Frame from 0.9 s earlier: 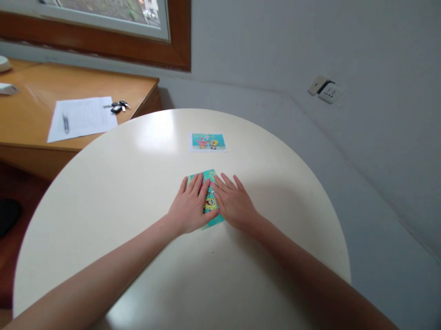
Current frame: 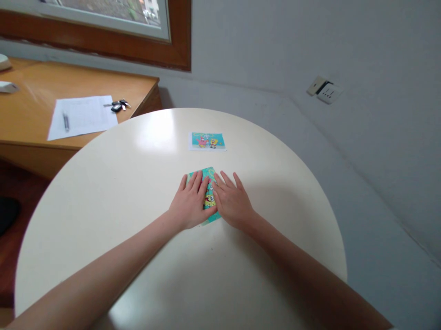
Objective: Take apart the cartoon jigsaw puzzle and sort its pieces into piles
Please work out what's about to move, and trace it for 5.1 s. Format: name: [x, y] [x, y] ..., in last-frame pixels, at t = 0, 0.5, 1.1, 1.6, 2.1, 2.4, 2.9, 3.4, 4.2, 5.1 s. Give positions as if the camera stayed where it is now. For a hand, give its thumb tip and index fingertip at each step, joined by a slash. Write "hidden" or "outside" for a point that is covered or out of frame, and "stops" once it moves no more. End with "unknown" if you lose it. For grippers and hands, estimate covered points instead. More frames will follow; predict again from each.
right hand: [214, 192]/[210, 185] [214, 194]/[210, 186] [217, 198]/[212, 190] [216, 189]/[212, 191] [214, 187]/[220, 184] stops

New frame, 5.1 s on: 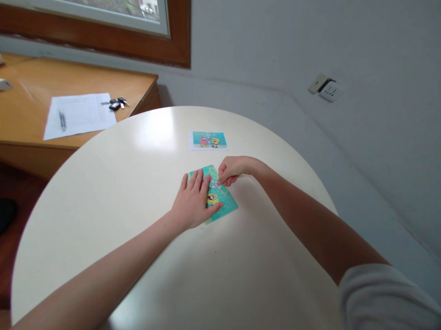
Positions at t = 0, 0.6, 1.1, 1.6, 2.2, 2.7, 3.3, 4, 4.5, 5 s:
cartoon jigsaw puzzle: [209, 193] [209, 193] [209, 193] [212, 192] [211, 193] [209, 196] [213, 200] [221, 208] [216, 199] [210, 194]
right hand: [214, 189]/[223, 182] [213, 192]/[223, 181] [208, 178]/[221, 182] [216, 170]/[218, 174] [218, 168]/[218, 171] [218, 168]/[218, 171] [218, 167]/[217, 171] [234, 153]/[210, 162] [222, 161]/[194, 179] [225, 160]/[197, 173]

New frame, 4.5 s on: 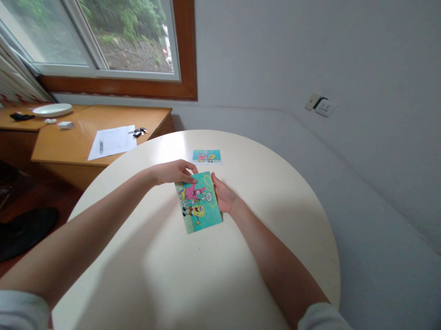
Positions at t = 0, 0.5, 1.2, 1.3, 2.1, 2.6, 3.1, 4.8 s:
cartoon jigsaw puzzle: [198, 202] [196, 198] [203, 185] [203, 184] [186, 178] [181, 186] [186, 186] [191, 187]
left hand: [199, 184]/[198, 182] [190, 175]/[192, 174] [178, 164]/[185, 163] [176, 165]/[184, 163] [185, 171]/[200, 169] [182, 174]/[194, 170] [189, 184]/[189, 173] unknown
right hand: [211, 173]/[188, 187] [213, 172]/[189, 182] [225, 167]/[201, 169] [227, 166]/[203, 167] [191, 177]/[192, 155] [190, 180]/[192, 163] [171, 199]/[173, 178] [177, 198]/[179, 177]

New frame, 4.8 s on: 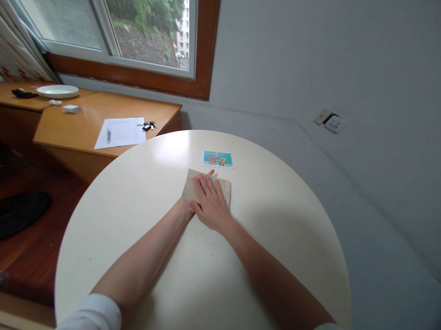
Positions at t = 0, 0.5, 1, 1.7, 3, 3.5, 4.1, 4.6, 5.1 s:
cartoon jigsaw puzzle: [206, 190] [206, 189] [203, 188] [203, 186] [202, 185] [202, 185] [198, 185] [203, 184] [198, 183]
right hand: [190, 200]/[194, 178] [189, 199]/[194, 177] [203, 188]/[210, 166] [223, 177]/[223, 175] [221, 177]/[218, 178] [218, 180]/[215, 176] [212, 185]/[212, 176] [220, 182]/[216, 179] [212, 181]/[207, 173]

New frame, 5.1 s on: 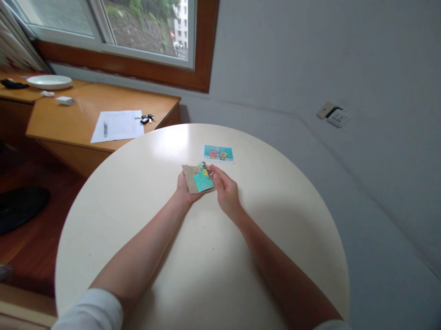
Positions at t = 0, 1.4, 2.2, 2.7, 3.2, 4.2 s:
cartoon jigsaw puzzle: [198, 178] [201, 176] [206, 174] [213, 177] [213, 179] [216, 179]
left hand: [193, 165]/[205, 163] [206, 166]/[207, 165] [208, 164]/[206, 163] [209, 167]/[206, 166] [206, 167]/[205, 170] [210, 166]/[209, 175]
right hand: [213, 175]/[208, 167] [209, 177]/[209, 170] [209, 179]/[211, 176] [217, 172]/[219, 174] [220, 171]/[222, 173] [226, 169]/[225, 175]

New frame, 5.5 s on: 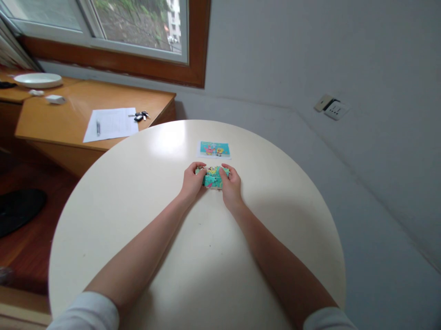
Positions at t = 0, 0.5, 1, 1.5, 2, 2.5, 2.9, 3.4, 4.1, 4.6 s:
left hand: [206, 170]/[206, 167] [216, 170]/[210, 170] [213, 169]/[208, 170] [211, 168]/[205, 169] [218, 172]/[212, 170] [213, 169]/[206, 169] [208, 164]/[202, 168] [218, 172]/[212, 171] [210, 168]/[207, 167] [204, 165]/[202, 165]
right hand: [220, 168]/[222, 166] [221, 168]/[220, 169] [222, 168]/[222, 169] [220, 168]/[222, 163] [219, 169]/[222, 168] [226, 167]/[223, 173] [215, 170]/[215, 172] [219, 169]/[219, 170] stops

